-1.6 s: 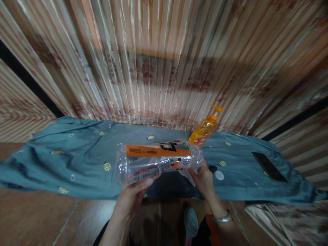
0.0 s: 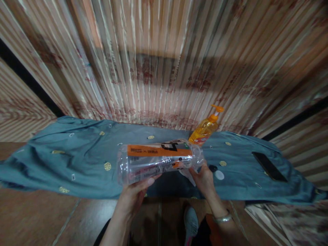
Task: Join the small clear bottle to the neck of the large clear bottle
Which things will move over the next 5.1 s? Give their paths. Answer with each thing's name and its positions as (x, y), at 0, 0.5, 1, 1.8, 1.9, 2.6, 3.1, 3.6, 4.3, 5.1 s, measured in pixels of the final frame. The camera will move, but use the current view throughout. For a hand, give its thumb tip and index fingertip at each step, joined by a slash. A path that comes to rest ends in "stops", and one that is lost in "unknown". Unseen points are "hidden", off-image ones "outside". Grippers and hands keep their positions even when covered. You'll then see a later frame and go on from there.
left hand: (153, 176)/(144, 156) (154, 176)/(144, 154) (154, 176)/(146, 157) (154, 177)/(146, 157) (154, 176)/(146, 156) (155, 176)/(148, 161) stops

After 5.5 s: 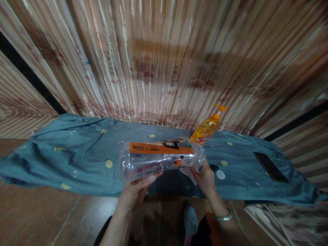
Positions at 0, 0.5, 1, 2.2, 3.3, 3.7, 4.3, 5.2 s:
left hand: (156, 174)/(150, 157) (155, 174)/(151, 159) (156, 174)/(152, 163) (155, 174)/(151, 161) (155, 174)/(151, 161) (155, 174)/(151, 161) (155, 174)/(150, 157) (155, 174)/(149, 157)

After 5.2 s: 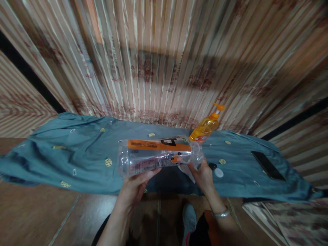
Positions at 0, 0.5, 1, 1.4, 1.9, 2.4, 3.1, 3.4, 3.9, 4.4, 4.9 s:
large clear bottle with orange label: (155, 155) (155, 155) (156, 155) (155, 155) (156, 155) (154, 154) (154, 155) (153, 155) (152, 155) (155, 152) (154, 147)
left hand: (154, 171)/(148, 155) (153, 171)/(148, 153) (154, 171)/(150, 158) (153, 170)/(149, 157) (154, 170)/(149, 157) (153, 169)/(150, 157) (153, 169)/(149, 157) (153, 169)/(147, 161) (153, 168)/(147, 157) (154, 164)/(147, 157) (157, 158)/(149, 153)

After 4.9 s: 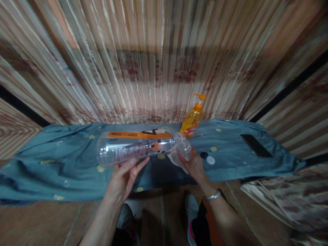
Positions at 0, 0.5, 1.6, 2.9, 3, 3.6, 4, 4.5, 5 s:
left hand: (138, 157)/(131, 153) (141, 154)/(136, 151) (142, 154)/(136, 144) (142, 154)/(138, 144) (142, 154)/(138, 144) (141, 155)/(136, 143) (142, 155)/(137, 144) (141, 154)/(137, 146) (141, 155)/(137, 147)

